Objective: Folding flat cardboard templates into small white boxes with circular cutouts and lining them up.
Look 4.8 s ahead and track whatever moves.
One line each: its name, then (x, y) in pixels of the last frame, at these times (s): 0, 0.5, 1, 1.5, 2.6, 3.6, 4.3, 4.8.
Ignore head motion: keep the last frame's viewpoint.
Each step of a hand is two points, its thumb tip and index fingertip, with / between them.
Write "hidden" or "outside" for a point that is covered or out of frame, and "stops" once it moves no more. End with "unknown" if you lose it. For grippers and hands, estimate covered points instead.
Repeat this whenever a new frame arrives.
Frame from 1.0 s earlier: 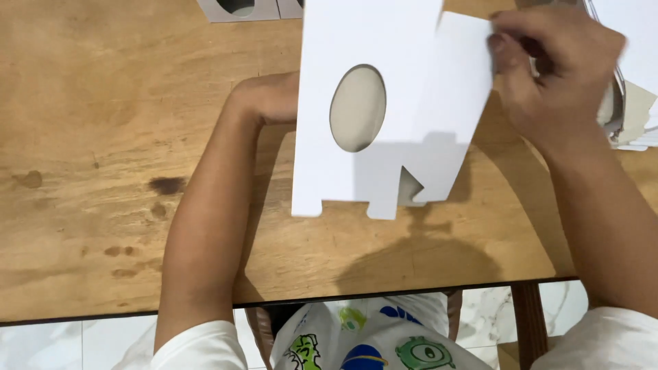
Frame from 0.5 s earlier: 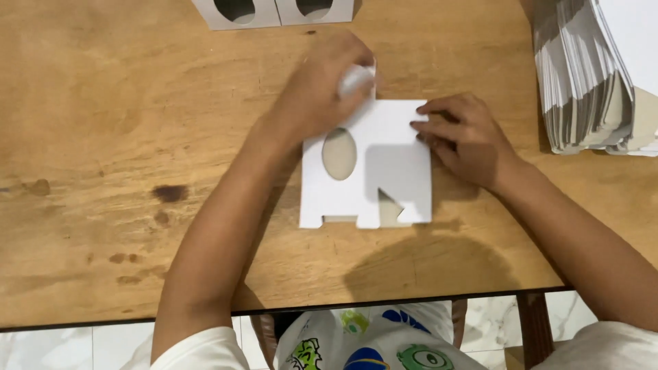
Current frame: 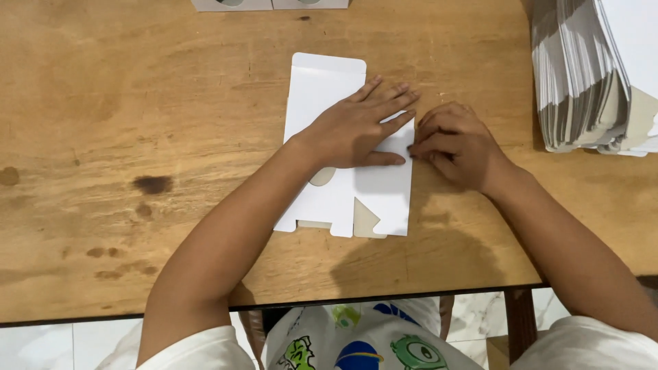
flat white cardboard template with oval cutout: (350, 152) (350, 148) (348, 146) (344, 135) (347, 151) (353, 162) stops
left hand: (404, 162)/(414, 115) (402, 154)/(417, 101) (402, 150)/(413, 96) (314, 172)/(341, 92) (386, 152)/(375, 133) (395, 176)/(384, 145) (389, 182)/(381, 145) (400, 164)/(392, 143)
right hand: (418, 149)/(417, 157) (414, 147)/(412, 147) (408, 204)/(402, 195) (427, 140)/(420, 104) (433, 132)/(425, 121) (415, 177)/(418, 186) (412, 175)/(417, 178) (415, 211)/(394, 186)

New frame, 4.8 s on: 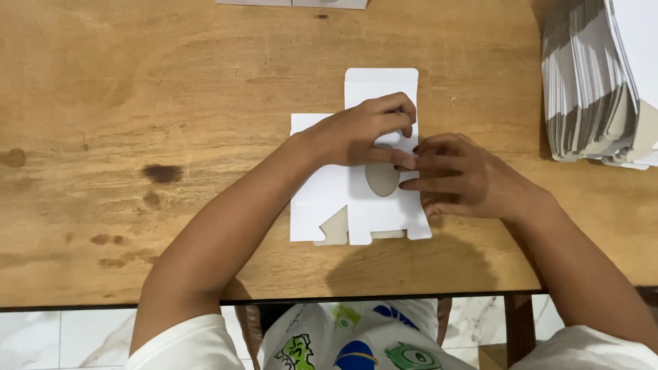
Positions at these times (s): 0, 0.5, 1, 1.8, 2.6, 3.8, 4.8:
flat white cardboard template with oval cutout: (361, 161) (420, 117) (375, 139) (378, 142) (371, 140) (403, 77) (415, 123)
left hand: (412, 163)/(404, 143) (310, 12)/(397, 46) (404, 152)/(423, 113) (404, 168)/(421, 122) (371, 125)/(376, 83) (391, 112)/(378, 102) (394, 172)/(396, 154)
right hand: (424, 211)/(405, 185) (508, 93)/(494, 114) (433, 121)/(444, 99) (431, 145)/(433, 145) (417, 192)/(408, 159) (444, 156)/(431, 127) (465, 123)/(459, 102)

